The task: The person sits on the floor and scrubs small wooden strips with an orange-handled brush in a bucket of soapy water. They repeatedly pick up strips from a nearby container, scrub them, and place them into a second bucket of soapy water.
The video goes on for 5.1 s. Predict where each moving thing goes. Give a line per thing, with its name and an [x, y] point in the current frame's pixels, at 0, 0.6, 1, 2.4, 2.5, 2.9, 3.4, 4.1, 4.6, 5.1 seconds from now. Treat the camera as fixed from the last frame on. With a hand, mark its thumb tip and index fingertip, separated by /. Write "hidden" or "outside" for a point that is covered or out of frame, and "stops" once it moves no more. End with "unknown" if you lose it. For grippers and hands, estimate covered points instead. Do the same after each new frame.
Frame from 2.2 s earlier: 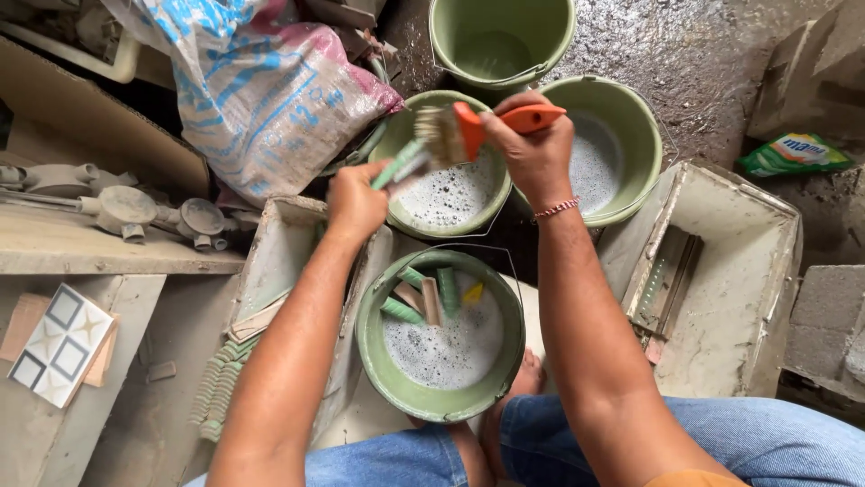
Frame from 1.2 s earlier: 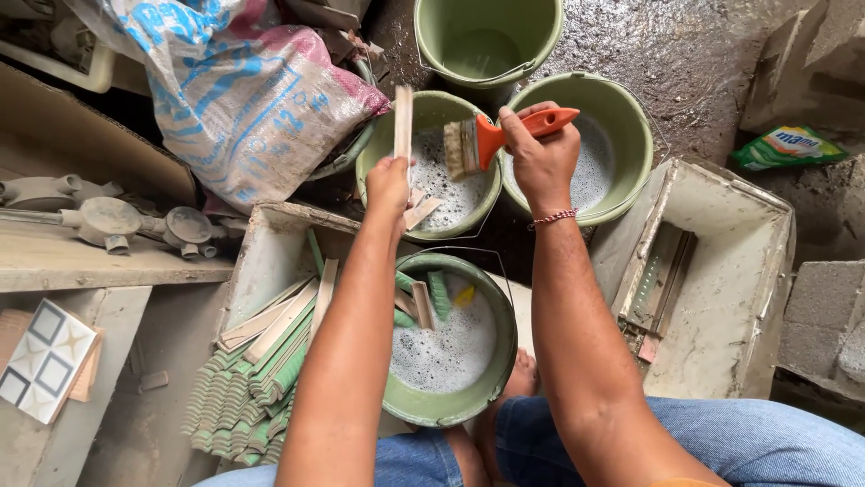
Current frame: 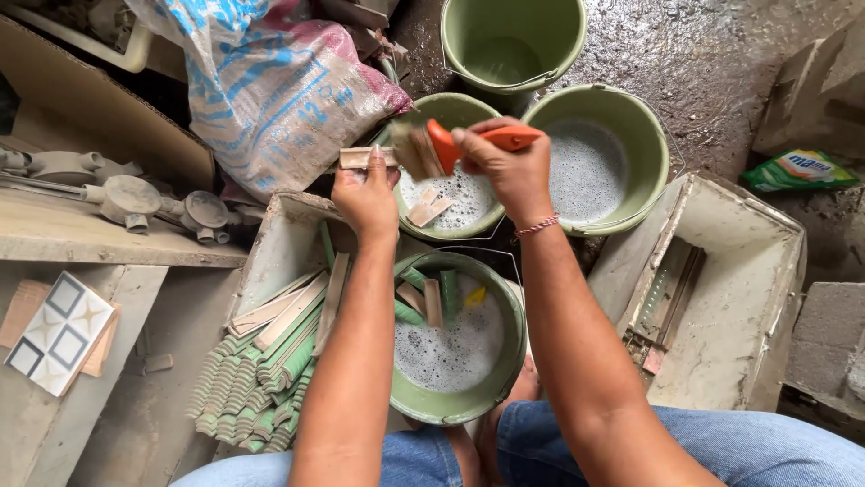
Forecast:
orange-handled brush: [457, 145] [509, 145] [485, 144] [509, 147] [508, 148] [503, 145] [502, 139] [513, 122] [512, 146] [486, 159]
green and beige strip: [376, 157] [400, 155] [391, 167] [456, 293] stops
green and beige strip: [432, 211] [432, 211] [432, 211] [432, 211] [432, 211] [444, 184] [414, 172] [412, 164] [407, 174] [424, 172]
left hand: [377, 152]/[368, 156] [374, 146]/[364, 151] [380, 144]/[371, 146] [431, 209]/[428, 211] [430, 210]/[426, 214] [421, 188]/[424, 190] [363, 178]/[370, 187] [372, 186]/[373, 172] [366, 187]/[365, 170] [386, 164]/[405, 156]
right hand: [449, 133]/[465, 133] [513, 126]/[520, 134] [492, 125]/[502, 133] [521, 120]/[524, 130] [521, 122]/[525, 131] [514, 121]/[523, 128] [503, 119]/[514, 125] [521, 96]/[529, 105] [524, 123]/[526, 133] [451, 155]/[450, 142]

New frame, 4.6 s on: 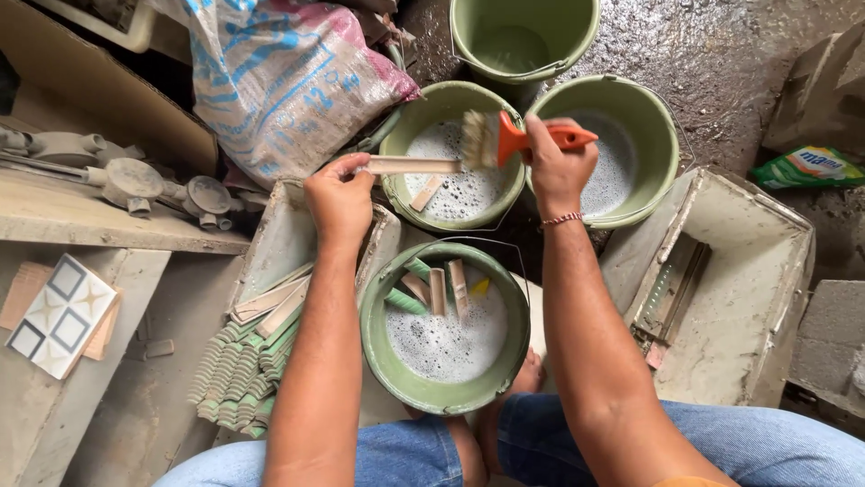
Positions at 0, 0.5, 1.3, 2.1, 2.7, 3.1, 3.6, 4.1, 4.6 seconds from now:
orange-handled brush: [516, 139] [491, 151] [518, 152] [524, 120] [530, 146] [509, 138] [496, 160] [474, 150] [503, 138]
green and beige strip: [411, 165] [428, 164] [423, 139] [416, 158] [422, 170] [445, 293] [458, 283] stops
green and beige strip: [427, 192] [427, 192] [427, 192] [427, 192] [427, 192] [427, 192] [425, 188] [423, 183] [413, 156]
left hand: [368, 178]/[368, 160] [390, 155]/[409, 147] [393, 184]/[395, 185] [364, 178]/[372, 175] [352, 184]/[356, 170] [429, 246]/[441, 231] [432, 191]/[430, 191] [419, 171]/[427, 185] [372, 170]/[384, 162]
right hand: [529, 116]/[531, 127] [456, 147]/[455, 133] [512, 111]/[517, 120] [561, 79]/[549, 85] [543, 108]/[545, 117] [532, 96]/[525, 107] [472, 145]/[489, 154] [481, 141]/[493, 134] [513, 121]/[521, 125]

